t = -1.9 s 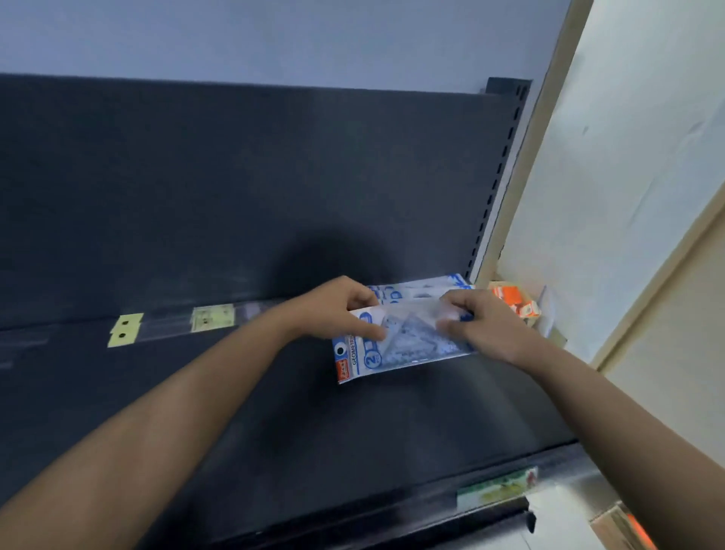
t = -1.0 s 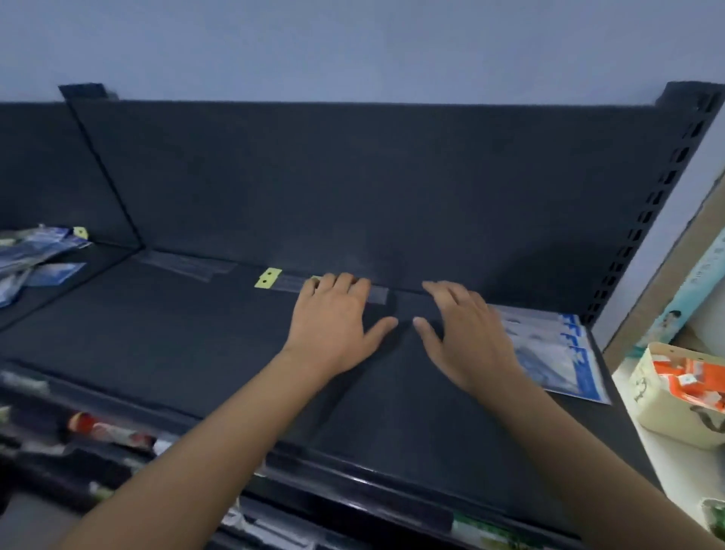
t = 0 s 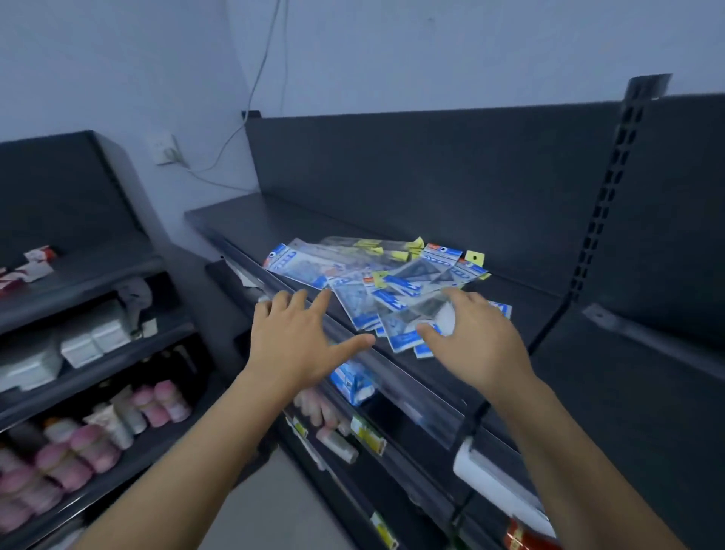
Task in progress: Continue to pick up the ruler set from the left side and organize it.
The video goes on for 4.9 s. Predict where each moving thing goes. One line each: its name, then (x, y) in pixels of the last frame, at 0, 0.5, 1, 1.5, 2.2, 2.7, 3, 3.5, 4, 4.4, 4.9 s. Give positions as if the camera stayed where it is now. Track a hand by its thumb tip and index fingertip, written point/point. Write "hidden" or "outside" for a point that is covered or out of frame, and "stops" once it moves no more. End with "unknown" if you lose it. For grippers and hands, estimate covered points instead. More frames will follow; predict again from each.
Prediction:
blue-and-white triangle ruler set packet: (301, 265) (301, 265) (301, 265) (301, 265) (315, 207) (486, 342) (574, 366) (598, 339) (593, 364) (592, 365) (590, 373)
clear ruler in transparent sleeve: hidden hidden (329, 260) (329, 254) (386, 246) (519, 334) (692, 418) outside (717, 378) (706, 378) (694, 366)
left hand: (374, 335)/(329, 282) (319, 283)/(333, 251) (303, 269)/(336, 242) (294, 260)/(318, 238) (311, 208)/(318, 208) (467, 324)/(477, 324) (567, 352)/(554, 347) (624, 334)/(601, 329) (615, 349)/(610, 351) (616, 350)/(614, 353) (621, 356)/(609, 356)
right hand: (418, 317)/(441, 281) (341, 267)/(356, 250) (333, 254)/(335, 249) (328, 262)/(336, 251) (387, 237)/(385, 235) (538, 355)/(512, 333) outside outside outside outside outside

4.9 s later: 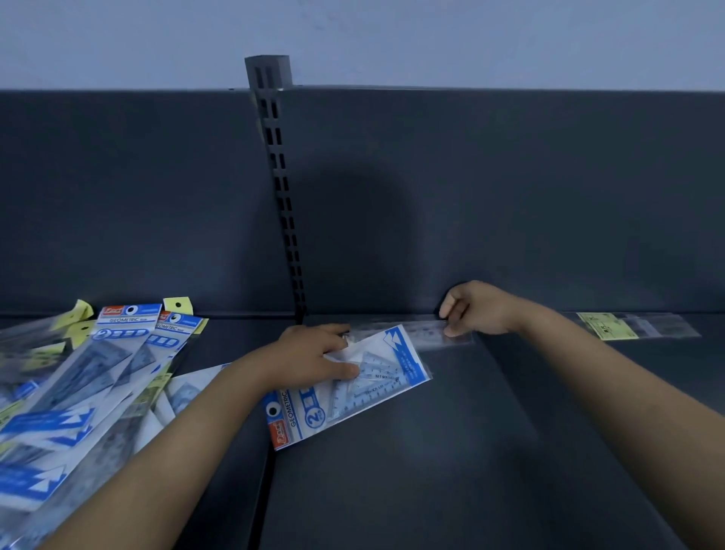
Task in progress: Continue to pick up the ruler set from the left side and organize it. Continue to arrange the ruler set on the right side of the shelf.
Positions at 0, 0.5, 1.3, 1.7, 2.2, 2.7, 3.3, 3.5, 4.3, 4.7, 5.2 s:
blue-and-white triangle ruler set packet: (347, 384) (342, 365) outside outside outside outside outside stops
clear ruler in transparent sleeve: (408, 333) (423, 328) (396, 326) stops
left hand: (363, 371)/(354, 367) (363, 351)/(352, 345) outside outside outside outside outside outside outside outside outside
right hand: (447, 334)/(443, 320) (447, 312)/(441, 311) outside outside outside outside outside outside outside outside outside

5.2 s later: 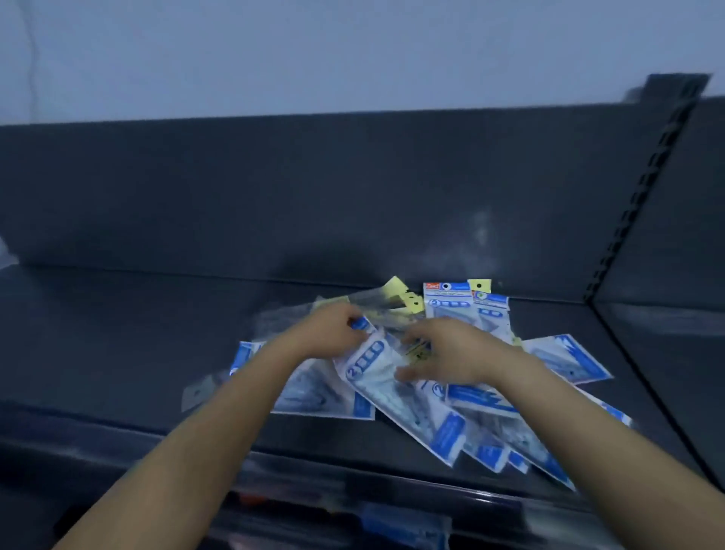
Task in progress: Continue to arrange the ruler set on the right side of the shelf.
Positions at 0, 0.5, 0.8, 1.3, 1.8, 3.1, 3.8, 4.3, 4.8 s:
blue-and-white triangle ruler set packet: (399, 392) (366, 302) (394, 326) (400, 302) (392, 280) outside outside outside outside
blue-and-white triangle ruler set packet: (453, 314) (453, 314) (453, 314) (458, 332) (450, 332) outside outside outside outside
left hand: (363, 331)/(352, 334) (319, 264)/(320, 256) (407, 316)/(392, 314) (409, 283)/(406, 288) (403, 264)/(395, 269) outside outside outside outside
right hand: (393, 373)/(401, 345) (382, 319)/(401, 321) (416, 309)/(434, 305) (443, 342)/(480, 340) (446, 348)/(475, 334) outside outside outside outside

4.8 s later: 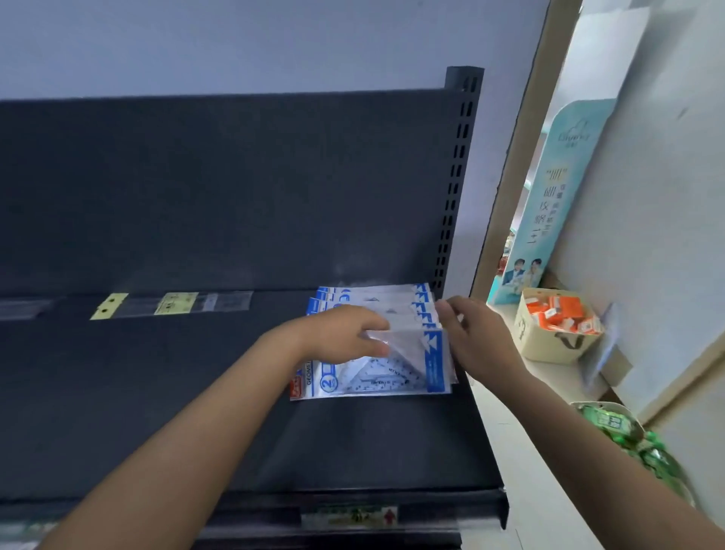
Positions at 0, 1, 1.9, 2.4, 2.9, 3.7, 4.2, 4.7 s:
blue-and-white triangle ruler set packet: (372, 364) hidden hidden hidden hidden hidden hidden (365, 378)
left hand: (389, 345)/(371, 346) outside outside outside outside outside outside outside
right hand: (435, 302)/(434, 311) outside outside outside outside outside outside outside

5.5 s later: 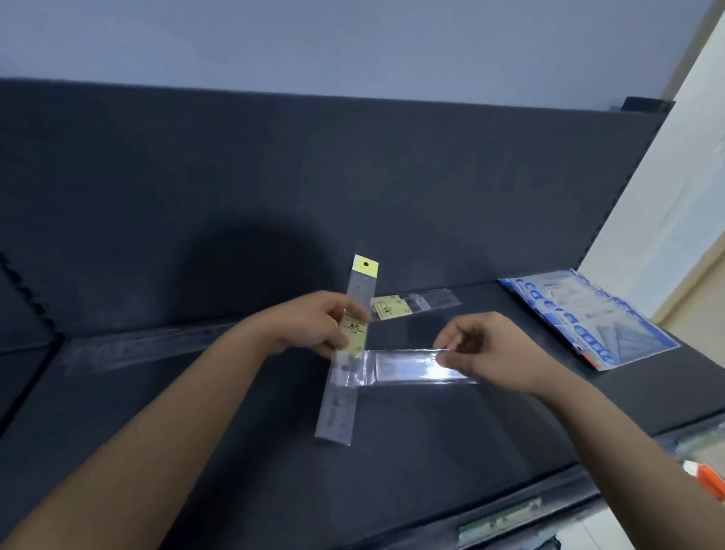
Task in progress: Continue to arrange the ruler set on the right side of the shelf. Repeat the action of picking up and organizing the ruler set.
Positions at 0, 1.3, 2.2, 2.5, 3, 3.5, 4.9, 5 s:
straight ruler in yellow-tagged sleeve: (351, 342) (389, 315) stops
clear ruler in transparent sleeve: (406, 367) (415, 347) (351, 346) (237, 343) (189, 345) (191, 339) stops
left hand: (341, 341)/(371, 324) (420, 328)/(414, 331) (337, 348)/(333, 343) (191, 354)/(183, 348) (116, 362)/(102, 325) outside outside outside
right hand: (439, 360)/(441, 354) (458, 334)/(459, 329) (375, 336)/(376, 332) (281, 338)/(276, 328) (214, 341)/(216, 328) outside outside outside

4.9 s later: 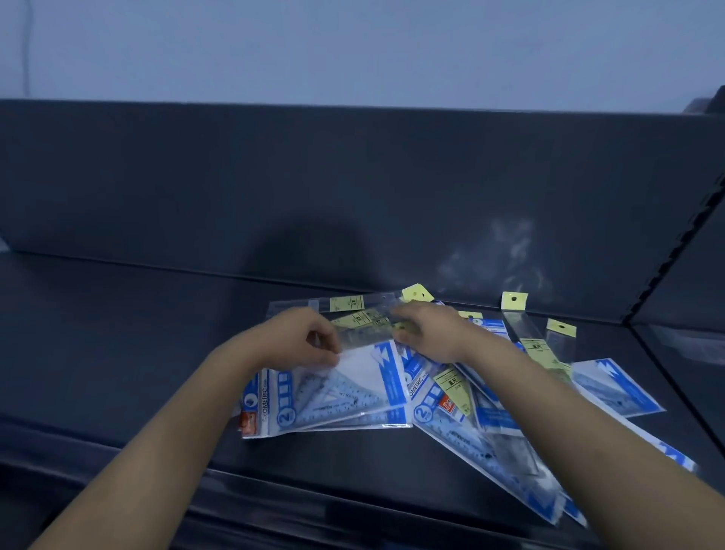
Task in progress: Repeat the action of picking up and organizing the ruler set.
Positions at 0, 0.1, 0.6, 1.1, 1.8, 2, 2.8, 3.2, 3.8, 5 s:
blue-and-white triangle ruler set packet: (328, 389) (320, 376) (298, 334) (490, 294) (643, 416) (671, 444) (656, 440) (687, 413) outside outside
clear ruler in transparent sleeve: hidden hidden (405, 276) (664, 351) outside outside outside outside stops
left hand: (340, 358)/(341, 358) (328, 340)/(326, 345) (302, 304)/(300, 306) (532, 295)/(531, 288) outside outside outside outside outside outside
right hand: (390, 329)/(386, 314) (390, 327)/(389, 322) (420, 285)/(418, 260) (687, 354)/(671, 347) outside outside outside outside outside outside

